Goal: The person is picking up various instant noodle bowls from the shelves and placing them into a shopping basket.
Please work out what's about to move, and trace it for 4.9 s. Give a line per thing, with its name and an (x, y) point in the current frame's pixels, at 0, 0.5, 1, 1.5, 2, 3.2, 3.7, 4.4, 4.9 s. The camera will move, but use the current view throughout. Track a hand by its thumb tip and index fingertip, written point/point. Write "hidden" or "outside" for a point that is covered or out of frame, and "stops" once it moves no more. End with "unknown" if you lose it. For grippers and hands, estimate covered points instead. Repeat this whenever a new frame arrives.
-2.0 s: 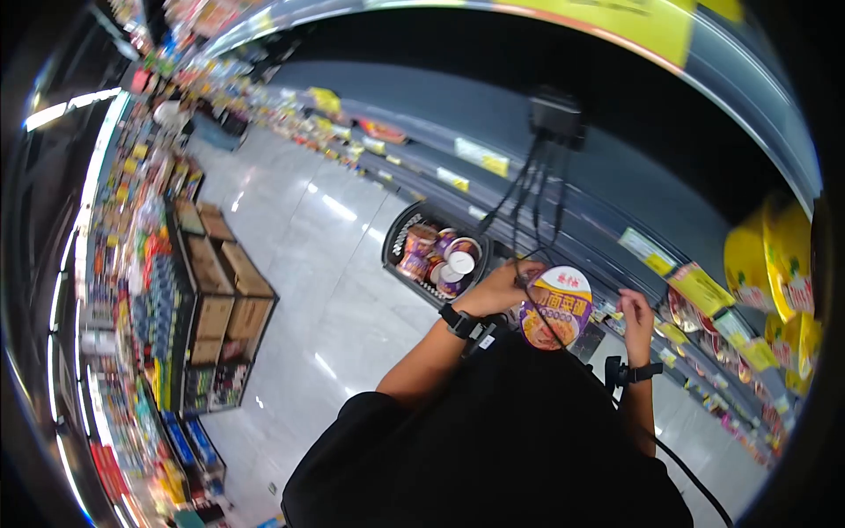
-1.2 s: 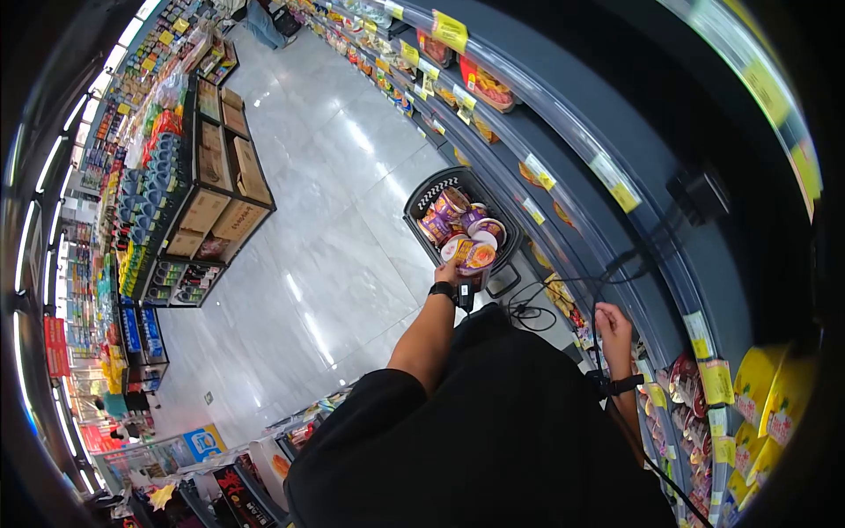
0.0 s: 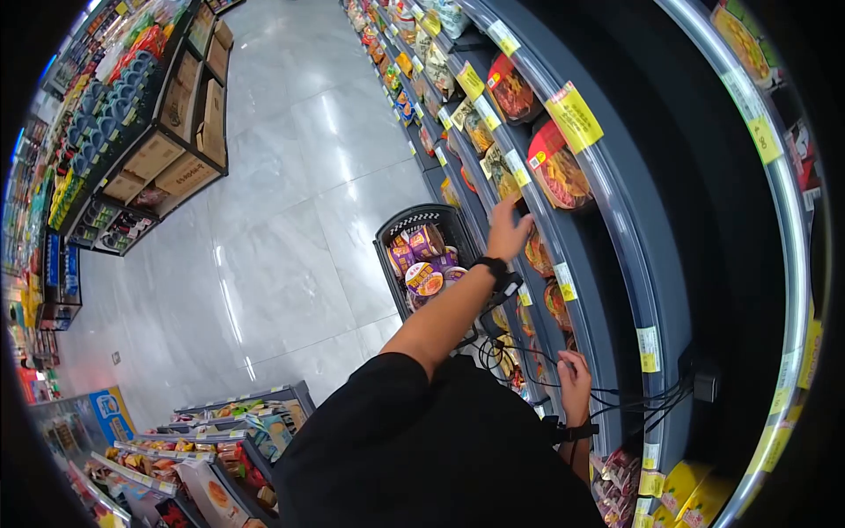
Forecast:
left hand: (493, 222)/(479, 203) (569, 273)/(578, 257) (558, 280)/(557, 270) (550, 294)/(554, 288) (545, 316)/(570, 307) (543, 275)/(571, 249) (408, 314)/(412, 296) (476, 333)/(482, 320) (582, 450)/(597, 439)
right hand: (527, 337)/(527, 330) (532, 335)/(533, 326) (574, 401)/(574, 395) (598, 424)/(599, 422) (621, 420)/(631, 418) (604, 403)/(616, 396) (604, 425)/(614, 416) (611, 410)/(626, 404) (618, 487)/(620, 486)

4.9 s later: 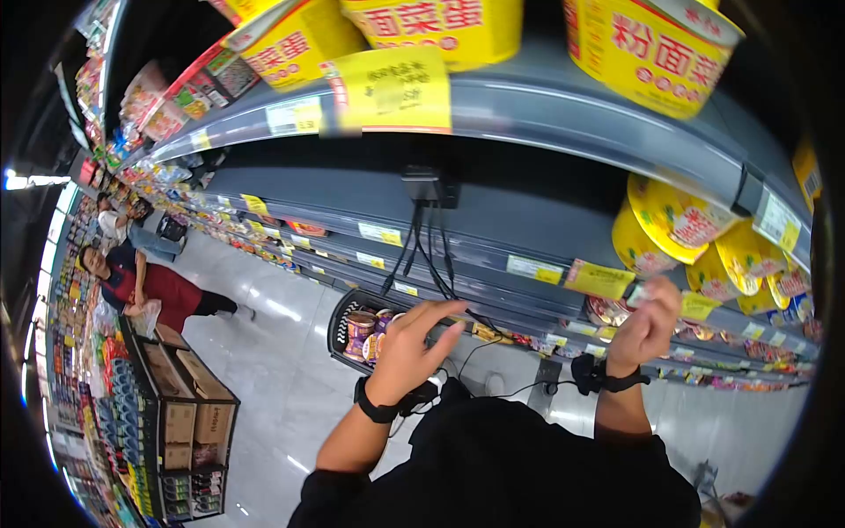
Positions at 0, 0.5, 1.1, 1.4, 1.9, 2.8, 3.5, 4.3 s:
yellow instant noodle bowl: (679, 218) (684, 228) (676, 191) (686, 195) (652, 211) (644, 249) (635, 222) (679, 223)
left hand: (445, 309)/(445, 289) (569, 241)/(566, 210) (566, 204)/(569, 175) (569, 211)/(559, 181) (521, 182)/(531, 188) (561, 227)/(566, 195) (552, 223)/(555, 198) (508, 250)/(506, 223)
right hand: (574, 294)/(575, 290) (625, 266)/(648, 249) (581, 250)/(601, 228) (581, 258)/(611, 232) (582, 258)/(603, 230) (601, 252)/(637, 236) (611, 253)/(627, 230) (617, 316)/(622, 301)

